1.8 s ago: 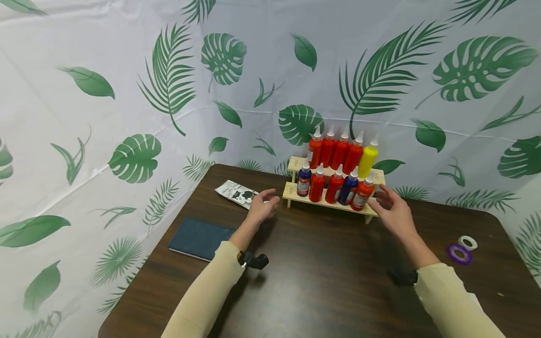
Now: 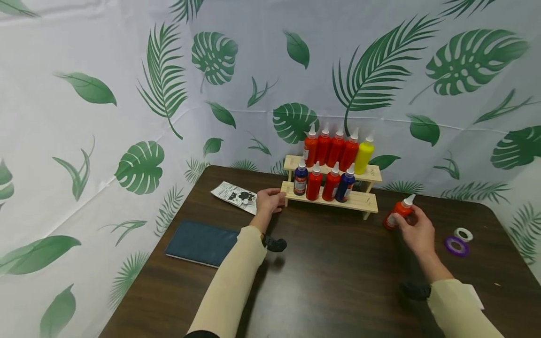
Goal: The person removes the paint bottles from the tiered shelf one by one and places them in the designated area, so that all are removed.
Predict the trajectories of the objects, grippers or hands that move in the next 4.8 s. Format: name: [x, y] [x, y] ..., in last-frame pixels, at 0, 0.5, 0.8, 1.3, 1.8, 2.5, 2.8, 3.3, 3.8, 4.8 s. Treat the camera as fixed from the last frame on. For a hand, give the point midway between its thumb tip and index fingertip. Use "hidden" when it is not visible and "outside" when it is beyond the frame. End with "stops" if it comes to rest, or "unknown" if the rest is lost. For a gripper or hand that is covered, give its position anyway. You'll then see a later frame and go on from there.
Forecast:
dark blue paint bottle: [345, 185] [345, 185] [345, 185] [345, 185] [345, 185] [387, 216] [415, 233] [413, 227] stops
right hand: [406, 208] [411, 200] [402, 181] [357, 180] [351, 180] [392, 212] [422, 229] [419, 224] [426, 203] [335, 178]

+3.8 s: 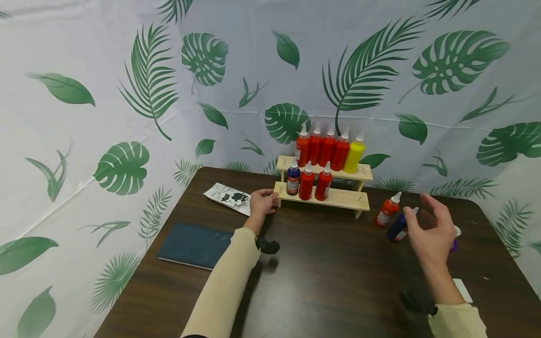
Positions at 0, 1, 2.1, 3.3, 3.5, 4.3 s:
red paint bottle: [323, 184] [323, 184] [414, 248] stops
right hand: [415, 201] [327, 178] [421, 243] [339, 194] [318, 183] [314, 179]

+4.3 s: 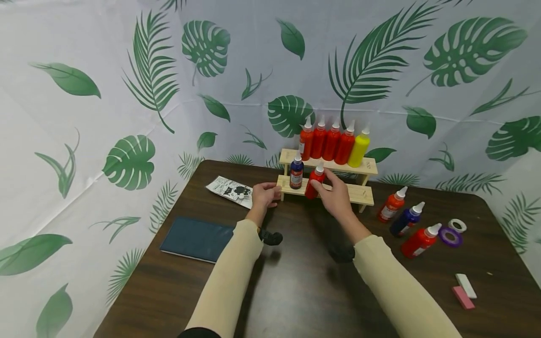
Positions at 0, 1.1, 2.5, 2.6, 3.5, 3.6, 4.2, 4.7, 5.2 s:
red paint bottle: [314, 183] [376, 216] stops
dark blue paint bottle: [296, 173] [296, 173] [296, 170] [296, 170] [344, 217] [357, 226] [390, 230] stops
right hand: [318, 174] [384, 207] [297, 164] [297, 164] [351, 210] [364, 218] [398, 226] [404, 221] [383, 172]

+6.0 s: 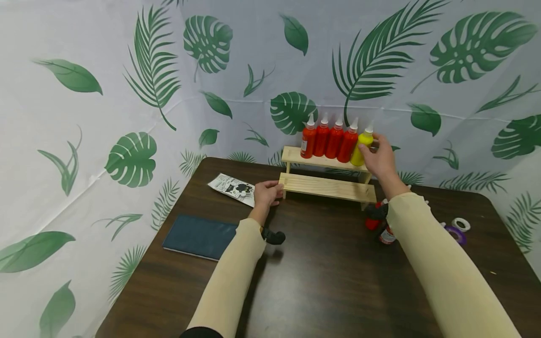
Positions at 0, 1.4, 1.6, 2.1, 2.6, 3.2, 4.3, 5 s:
yellow paint bottle: [362, 147] [412, 249] [413, 249] [410, 250] [415, 245] stops
red paint bottle: [347, 144] [347, 144] [347, 144] [347, 144] [347, 144] [347, 144] [347, 146] [375, 211]
right hand: [369, 138] [421, 244] [420, 245] [419, 244] [443, 230] [368, 160] [354, 140] [382, 209]

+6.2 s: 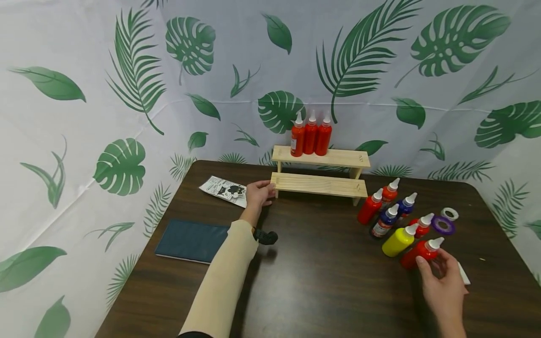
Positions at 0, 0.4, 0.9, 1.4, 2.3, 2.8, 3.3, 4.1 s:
red paint bottle: [323, 138] [323, 138] [323, 138] [323, 138] [324, 148] [344, 205] [357, 215] [357, 214]
right hand: [431, 252] [441, 246] [375, 194] [337, 145] [328, 141] [351, 198] [363, 209] [364, 206]

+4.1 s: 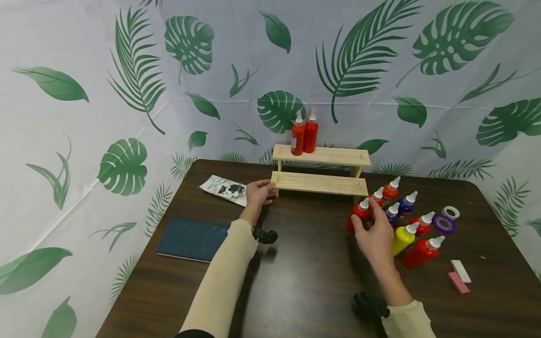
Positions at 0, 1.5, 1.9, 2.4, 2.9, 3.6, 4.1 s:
red paint bottle: [358, 215] [339, 230] stops
red paint bottle: [310, 134] [310, 140] [318, 160] [349, 223] [367, 237] [365, 236] [359, 239]
right hand: [365, 206] [313, 130] [325, 152] [357, 214] [376, 228] [379, 223] [359, 176]

